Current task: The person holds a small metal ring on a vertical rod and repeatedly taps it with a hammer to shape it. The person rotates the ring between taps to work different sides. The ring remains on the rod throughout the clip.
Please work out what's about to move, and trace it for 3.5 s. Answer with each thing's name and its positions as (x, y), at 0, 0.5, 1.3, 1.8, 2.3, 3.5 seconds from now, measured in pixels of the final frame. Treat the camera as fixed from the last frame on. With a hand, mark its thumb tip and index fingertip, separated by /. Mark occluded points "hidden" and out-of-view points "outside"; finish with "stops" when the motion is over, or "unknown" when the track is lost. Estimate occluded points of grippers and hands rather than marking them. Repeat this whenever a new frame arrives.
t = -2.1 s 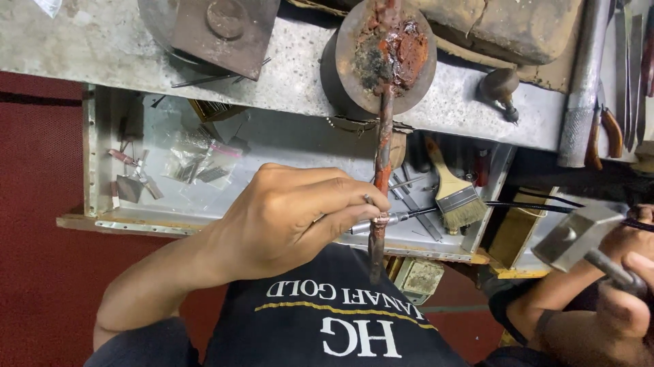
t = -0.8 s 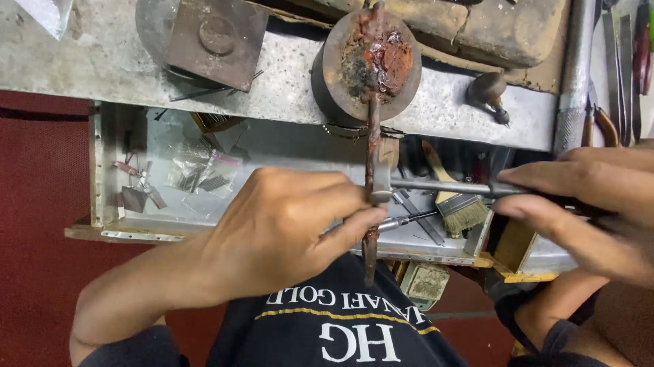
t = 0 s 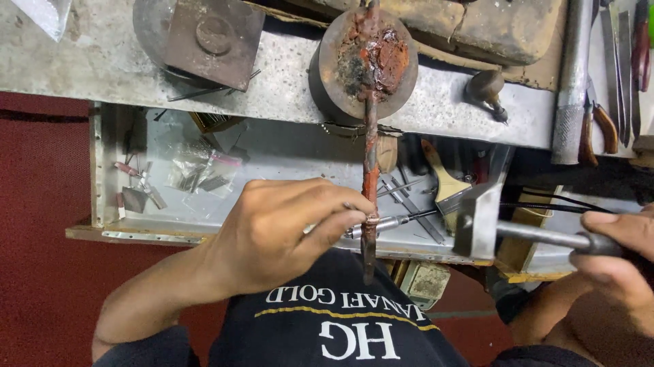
small steel hammer: (536, 234) (550, 236) (481, 315) (477, 319) (566, 243) (511, 229)
short steel punch: (349, 207) (353, 222) hidden hidden (348, 191) (349, 198)
left hand: (360, 218)/(367, 208) (357, 228)/(369, 212) (363, 229)/(374, 222) (367, 226)/(378, 224) (353, 194)/(365, 195) (353, 208)/(371, 200)
right hand: (590, 252)/(586, 222) (599, 256)/(592, 230) (500, 285)/(514, 263) (496, 246)/(492, 243) (512, 243)/(504, 239) (457, 199)/(460, 199)

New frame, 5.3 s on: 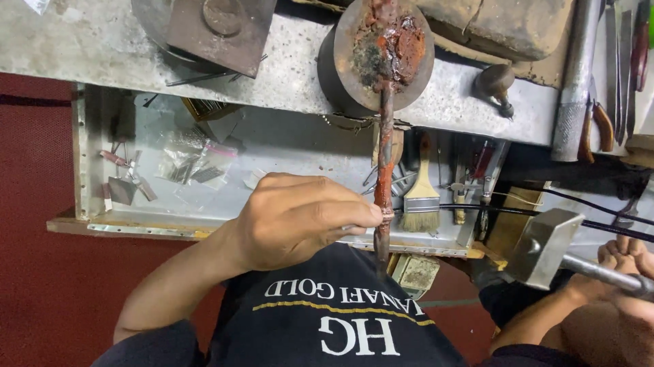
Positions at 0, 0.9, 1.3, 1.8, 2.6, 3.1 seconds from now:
small steel hammer: (585, 267) (550, 237) (528, 215) (528, 224) (519, 230) (513, 233)
short steel punch: (353, 228) hidden hidden (298, 231) (315, 244) (321, 249)
thin steel punch: (197, 80) (197, 80) (197, 79) (325, 226) (339, 227) (346, 237)
left hand: (359, 228)/(375, 214) (262, 182)/(289, 180) (170, 81)/(180, 92) (324, 230)/(334, 213) (357, 228)/(361, 212) (360, 226)/(370, 216)
right hand: (653, 262)/(635, 252) (437, 188)/(453, 199) (433, 192)/(447, 200) (537, 250)/(531, 245) (572, 246)/(589, 232) (560, 267)/(579, 235)

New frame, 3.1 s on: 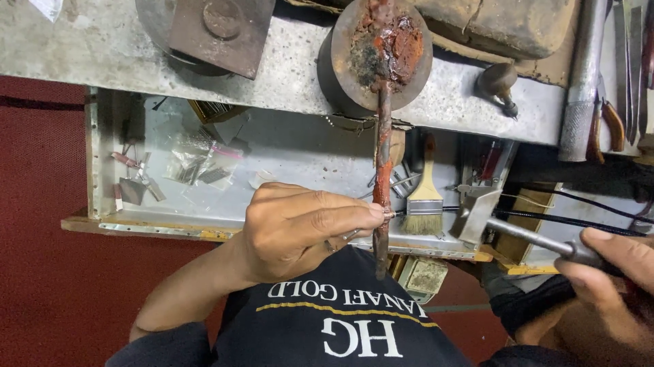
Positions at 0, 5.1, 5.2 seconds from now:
small steel hammer: (523, 234) (444, 274) (450, 294)
thin steel punch: (354, 234) (371, 247) (374, 245)
left hand: (367, 224)/(377, 214) (380, 219)/(392, 216) (380, 217)/(393, 222)
right hand: (572, 269)/(591, 237) (559, 249)/(648, 246) (548, 299)/(610, 262)

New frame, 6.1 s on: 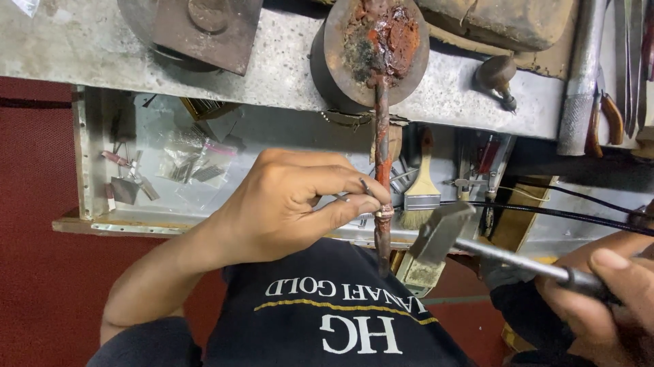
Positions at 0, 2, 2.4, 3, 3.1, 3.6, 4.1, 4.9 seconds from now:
small steel hammer: (501, 256) (465, 222) (517, 229) (499, 205) (523, 191) (567, 175) (546, 178) (545, 158)
thin steel punch: (366, 189) hidden (346, 223) (318, 228) (343, 204) (360, 181) (362, 180) (336, 233)
left hand: (374, 201)/(380, 201) (381, 213)/(378, 210) (354, 231)/(371, 211) (340, 231)/(350, 217) (348, 212)/(361, 200) (368, 197)/(360, 195) (366, 198)/(362, 197) (333, 229)/(349, 219)
right hand: (585, 238)/(562, 317) (565, 252)/(570, 226) (430, 272)/(466, 259) (397, 250)/(441, 243) (422, 229)/(462, 231) (470, 211)/(506, 215) (475, 208)/(500, 214) (486, 190)/(503, 193)

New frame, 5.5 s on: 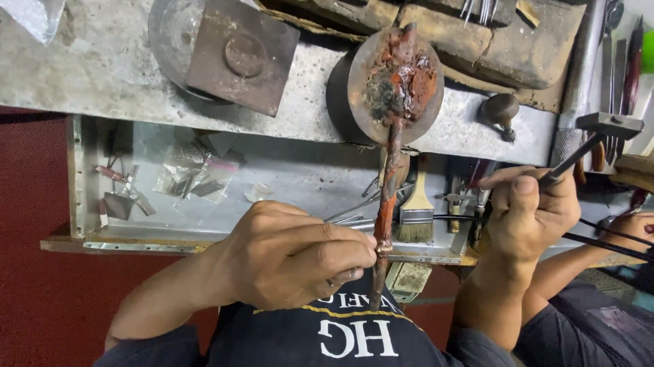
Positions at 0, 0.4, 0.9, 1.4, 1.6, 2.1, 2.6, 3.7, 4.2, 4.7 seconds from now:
small steel hammer: (582, 149) (582, 166) (575, 166) (529, 141) (531, 137) (557, 120) (600, 122) (501, 168) (517, 161) (528, 163)
short steel punch: hidden hidden hidden hidden hidden hidden hidden (375, 285) (379, 252) (425, 225)
thin steel punch: (335, 280) (347, 290) (381, 297) (357, 265) (355, 282) (316, 258) (298, 95) (294, 111) stops
left hand: (363, 256)/(368, 257) (358, 270)/(370, 265) (378, 275)/(382, 268) (372, 279)/(365, 261) (371, 301)/(374, 283) (349, 266)/(349, 243) (321, 112)/(292, 116) (408, 319)/(367, 291) (378, 257)/(393, 238) (427, 238)/(427, 224)
right hand: (530, 179)/(518, 181) (530, 196)/(520, 195) (526, 196)/(521, 197) (525, 174)/(533, 177) (526, 166)/(537, 168) (555, 147)/(562, 149) (583, 172)/(573, 164) (441, 190)/(463, 184) (467, 185)/(487, 182) (480, 183)/(496, 180)

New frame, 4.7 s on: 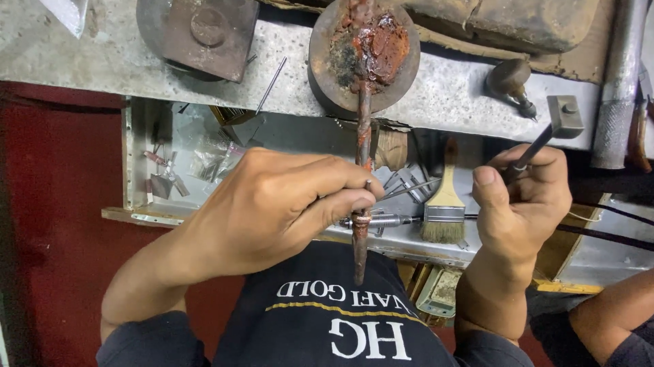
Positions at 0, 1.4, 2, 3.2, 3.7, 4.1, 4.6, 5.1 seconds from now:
small steel hammer: (542, 141) (503, 270) (525, 289) (473, 168) (452, 204) (458, 242) (549, 271) (536, 213)
short steel punch: (368, 188) hidden (378, 227) (373, 171) (376, 198) (372, 205) (368, 215) (369, 187)
left hand: (366, 200)/(373, 188) (384, 222)/(374, 225) (374, 221)/(374, 227) (376, 195)/(374, 188) (382, 220)/(361, 220) (377, 218)/(359, 229) (364, 213)/(363, 224) (370, 203)/(368, 195)
right hand: (482, 165)/(507, 164) (530, 283)/(521, 239) (551, 300)/(540, 254) (536, 207)/(521, 172) (526, 244)/(508, 205) (520, 280)/(516, 237) (596, 296)/(564, 251) (579, 242)/(562, 223)

